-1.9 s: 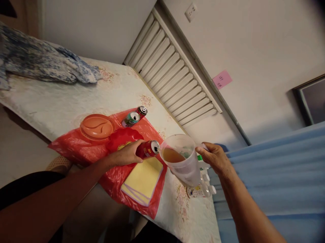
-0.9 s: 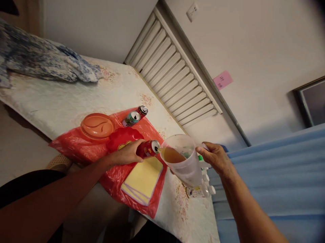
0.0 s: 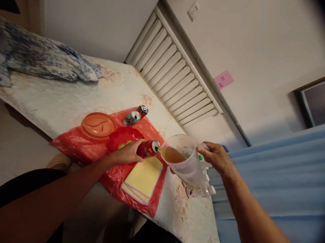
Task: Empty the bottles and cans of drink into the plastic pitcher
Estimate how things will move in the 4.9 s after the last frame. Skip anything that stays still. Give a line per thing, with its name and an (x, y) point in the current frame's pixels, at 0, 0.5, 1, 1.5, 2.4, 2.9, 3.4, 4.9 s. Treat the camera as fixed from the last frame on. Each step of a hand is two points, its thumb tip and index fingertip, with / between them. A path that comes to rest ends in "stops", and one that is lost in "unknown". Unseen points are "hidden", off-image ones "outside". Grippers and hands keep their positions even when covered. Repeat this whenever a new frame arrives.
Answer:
translucent plastic pitcher: (183, 160) (184, 160) (183, 160) (184, 161) (182, 161) (179, 161) hidden (145, 133)
red can with silver top: (150, 149) (150, 149) (149, 150) (149, 150) (149, 151) (150, 150) (150, 152) (154, 176)
left hand: (143, 159)/(148, 146) (143, 159)/(147, 147) (142, 159)/(147, 147) (142, 160)/(147, 146) (142, 160)/(147, 147) (142, 161)/(147, 147) (141, 163)/(148, 148) (148, 192)/(157, 172)
right hand: (195, 147)/(207, 156) (195, 147)/(207, 156) (195, 148)/(206, 156) (194, 148)/(206, 156) (193, 148)/(203, 157) (192, 150)/(200, 160) unknown

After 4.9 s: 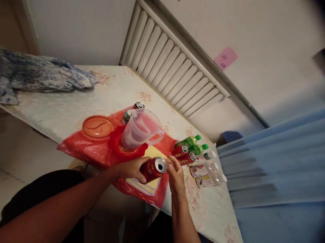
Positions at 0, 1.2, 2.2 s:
red can with silver top: (154, 169) (192, 185) (191, 169)
left hand: (148, 184)/(157, 165) (157, 169)/(156, 164) (155, 168)/(155, 163)
right hand: (169, 163)/(169, 155) (190, 187)/(195, 181) (186, 172)/(193, 169)

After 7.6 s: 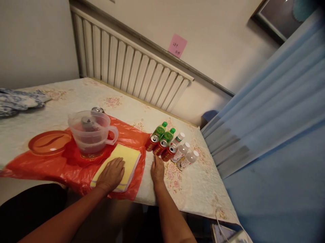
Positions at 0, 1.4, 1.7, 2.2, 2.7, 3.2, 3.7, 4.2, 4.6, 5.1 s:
dark red can with black rim: (97, 113) (97, 113) (97, 113) (97, 113) (97, 117) (123, 117) (128, 149) (115, 158) (113, 156) (111, 161)
left hand: (123, 167)/(125, 163) (121, 169)/(124, 165) (120, 170)/(125, 167) (121, 172)/(124, 169) (121, 172)/(125, 170) (117, 167)/(123, 163) (122, 169)/(124, 150) (113, 171)/(121, 152) (110, 169)/(117, 150) (105, 173)/(114, 155)
right hand: (155, 163)/(155, 154) (153, 164)/(151, 159) (143, 157)/(141, 153) (112, 121)/(110, 114) (99, 121)/(88, 113) (124, 120)/(120, 110) (133, 152)/(128, 138) (109, 166)/(114, 145) (103, 165)/(114, 146) (117, 130)/(116, 133)

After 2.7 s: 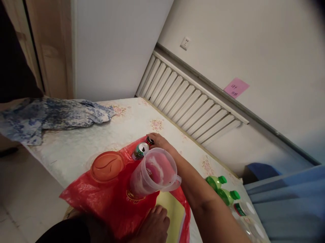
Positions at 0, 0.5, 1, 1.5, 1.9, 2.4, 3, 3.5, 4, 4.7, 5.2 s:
translucent plastic pitcher: (152, 173) (152, 173) (152, 173) (152, 173) (152, 173) (152, 173) (171, 164) (216, 207) (213, 218) (207, 233) (205, 230)
dark red can with black rim: (150, 142) (180, 154) (197, 216) (180, 226) (176, 219) (170, 224) (164, 220) (163, 197) (161, 190) stops
left hand: (165, 234)/(168, 228) (165, 227)/(172, 221) (177, 239)/(177, 201) outside/(182, 213) (170, 242)/(179, 209) outside/(175, 214) outside/(170, 211) (157, 217)/(166, 188) (157, 208)/(162, 182) (155, 206)/(160, 181) (154, 205)/(160, 182)
right hand: (151, 146)/(145, 136) (182, 158)/(181, 146) (206, 228)/(202, 201) outside/(187, 209) outside/(182, 205) (190, 183)/(179, 179) (202, 162)/(203, 176) (262, 193)/(271, 219) unknown

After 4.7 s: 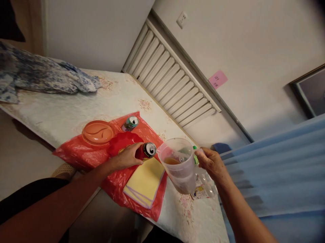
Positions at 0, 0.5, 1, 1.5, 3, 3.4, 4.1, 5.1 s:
right hand: (194, 151)/(200, 161) (191, 148)/(199, 157) (189, 146)/(198, 156) (187, 145)/(196, 154) stops

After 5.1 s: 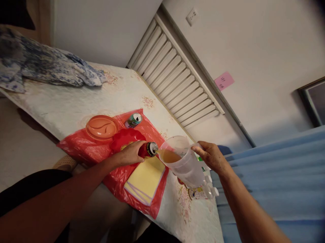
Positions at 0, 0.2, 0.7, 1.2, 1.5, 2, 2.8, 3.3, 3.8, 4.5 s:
translucent plastic pitcher: (183, 161) (183, 161) (176, 161) (173, 152) (173, 135) (149, 131) (145, 135) stops
dark red can with black rim: (149, 150) (149, 150) (148, 149) (147, 150) (149, 155) (149, 171) (153, 170) (157, 171) (173, 179) (193, 194)
left hand: (143, 158)/(149, 145) (144, 158)/(149, 145) (143, 158)/(148, 145) (143, 159)/(148, 147) (142, 167)/(150, 151) (138, 185)/(153, 167) (143, 182)/(156, 166) (152, 181)/(162, 166) (157, 176)/(160, 165) (158, 174)/(159, 167)
right hand: (190, 146)/(200, 155) (190, 146)/(200, 155) (189, 149)/(196, 158) (196, 139)/(198, 151) (200, 131)/(198, 142) (174, 131)/(172, 141) (167, 170)/(166, 163) (149, 179)/(158, 165) (169, 183)/(173, 176) (192, 192)/(195, 193)

